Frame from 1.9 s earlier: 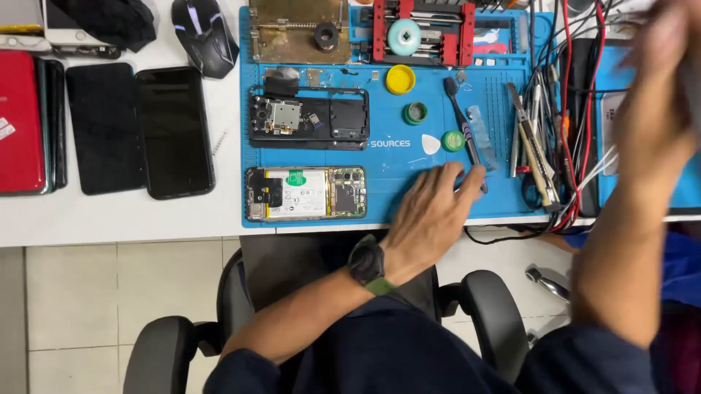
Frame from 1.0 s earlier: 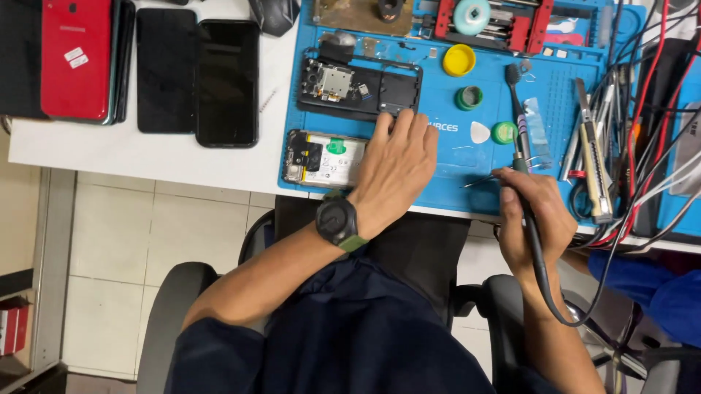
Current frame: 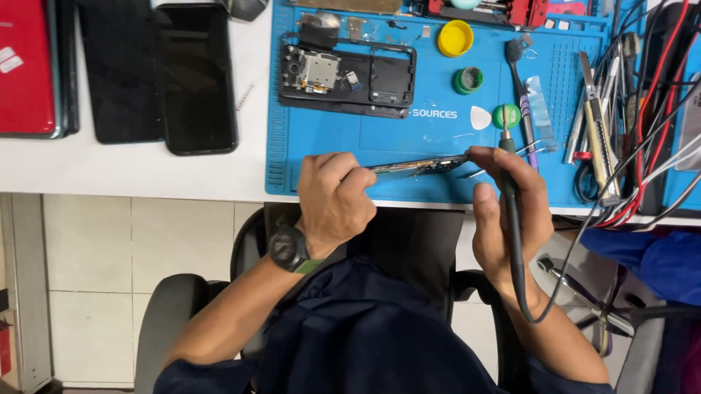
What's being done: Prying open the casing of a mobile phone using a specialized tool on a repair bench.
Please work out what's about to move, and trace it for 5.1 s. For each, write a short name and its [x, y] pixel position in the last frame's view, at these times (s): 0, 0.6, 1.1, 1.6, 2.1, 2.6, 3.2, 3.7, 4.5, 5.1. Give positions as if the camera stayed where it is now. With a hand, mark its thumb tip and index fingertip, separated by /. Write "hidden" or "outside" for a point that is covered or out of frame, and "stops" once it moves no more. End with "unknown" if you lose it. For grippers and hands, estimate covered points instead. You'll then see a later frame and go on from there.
opened phone with exposed battery: [396, 167] [403, 175] [406, 174] [408, 187] [404, 181] [407, 182] [405, 188] [406, 187] [406, 180] [408, 173]
green-handled soldering iron: [509, 186] [512, 184] [513, 186] [514, 193] [514, 191] [515, 192] [515, 192] [515, 194] [514, 195] [534, 159]
left hand: [342, 183]/[368, 186] [382, 172]/[395, 173] [392, 166]/[404, 164] [397, 179]/[404, 179] [402, 170]/[405, 171] [401, 173]/[406, 172] [397, 181]/[402, 175] [393, 178]/[399, 170] [380, 168]/[399, 165] [398, 166]/[398, 159]
right hand: [485, 189]/[500, 156] [488, 199]/[500, 174] [489, 205]/[501, 180] [492, 213]/[504, 188] [494, 210]/[506, 184] [495, 214]/[508, 187] [494, 214]/[510, 189] [495, 214]/[509, 191] [479, 216]/[510, 191] [498, 159]/[514, 141]

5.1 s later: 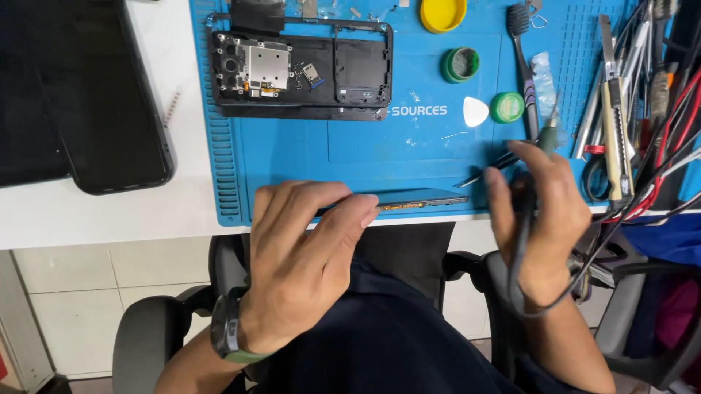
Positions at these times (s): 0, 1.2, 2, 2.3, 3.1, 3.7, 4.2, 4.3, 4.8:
green-handled soldering iron: [537, 170] [497, 209] [463, 212] [463, 211] [467, 208] [517, 185] [601, 206] [574, 229] [456, 273]
curved metal tweezers: [498, 165] [456, 213] [434, 209] [434, 209] [438, 209] [474, 190] [551, 126] [525, 129] [525, 129]
left hand: [369, 209]/[369, 202] [374, 199]/[371, 190] [364, 194]/[368, 190] [365, 195]/[367, 189] [366, 197]/[368, 195] [366, 202]/[366, 196] [362, 198]/[366, 196] [366, 199]/[368, 198] [366, 187]/[367, 190]
right hand: [493, 168]/[513, 147] [445, 220]/[456, 213] [419, 219]/[415, 205] [418, 222]/[416, 204] [419, 222]/[419, 202] [462, 199]/[474, 186] [567, 185]/[562, 141] [549, 249]/[583, 188] [449, 285]/[432, 228]

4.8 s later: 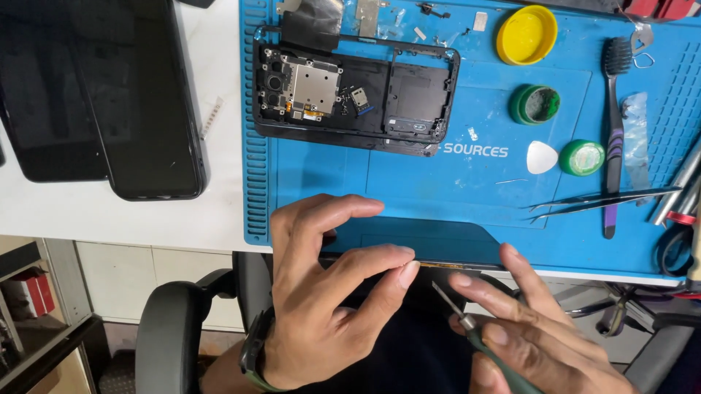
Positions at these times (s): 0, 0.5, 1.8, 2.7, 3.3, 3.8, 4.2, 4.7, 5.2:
green-handled soldering iron: [493, 356] [477, 347] [498, 341] [490, 341] stops
right hand: [481, 359]/[474, 302] [464, 357]/[465, 301] [474, 321]/[471, 306] [470, 320]/[465, 296] stops

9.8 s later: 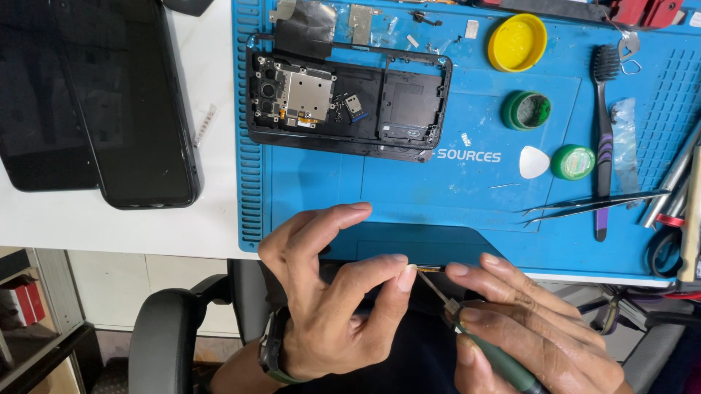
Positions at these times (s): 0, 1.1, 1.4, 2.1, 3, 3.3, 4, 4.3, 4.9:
green-handled soldering iron: [486, 349] [486, 349] [486, 350] [488, 349] [499, 348] [496, 346] [624, 256] outside [539, 367]
curved metal tweezers: [597, 204] [597, 204] [597, 204] [597, 204] [597, 204] [597, 204] [583, 226] [645, 281] [367, 330]
left hand: [398, 265]/[398, 263] [398, 265]/[399, 263] [399, 266]/[400, 263] [400, 265]/[401, 262] [400, 265]/[401, 262] [391, 269]/[400, 260] [387, 269]/[410, 271] [395, 312]/[417, 309] [375, 342]/[392, 321]
right hand: [462, 332]/[467, 308] [462, 333]/[464, 307] [460, 334]/[462, 308] [459, 334]/[463, 306] [474, 334]/[470, 311] [467, 335]/[471, 308] [599, 229]/[603, 210] [626, 276]/[661, 292] [512, 379]/[508, 286]

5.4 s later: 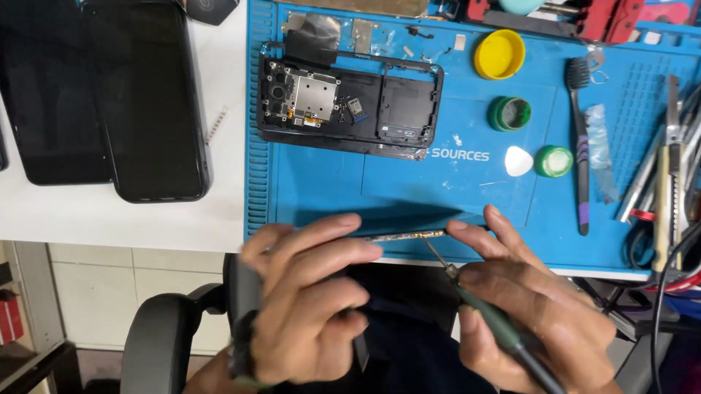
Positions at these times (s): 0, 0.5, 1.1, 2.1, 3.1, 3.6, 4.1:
green-handled soldering iron: [490, 314] [483, 318] [476, 317] stops
curved metal tweezers: [360, 345] [386, 267] stops
left hand: [351, 319]/[358, 307] [366, 270]/[377, 264] [366, 256]/[380, 260] [359, 254]/[379, 262] stops
right hand: [467, 318]/[463, 282] [464, 318]/[456, 280] [457, 312]/[446, 283] stops

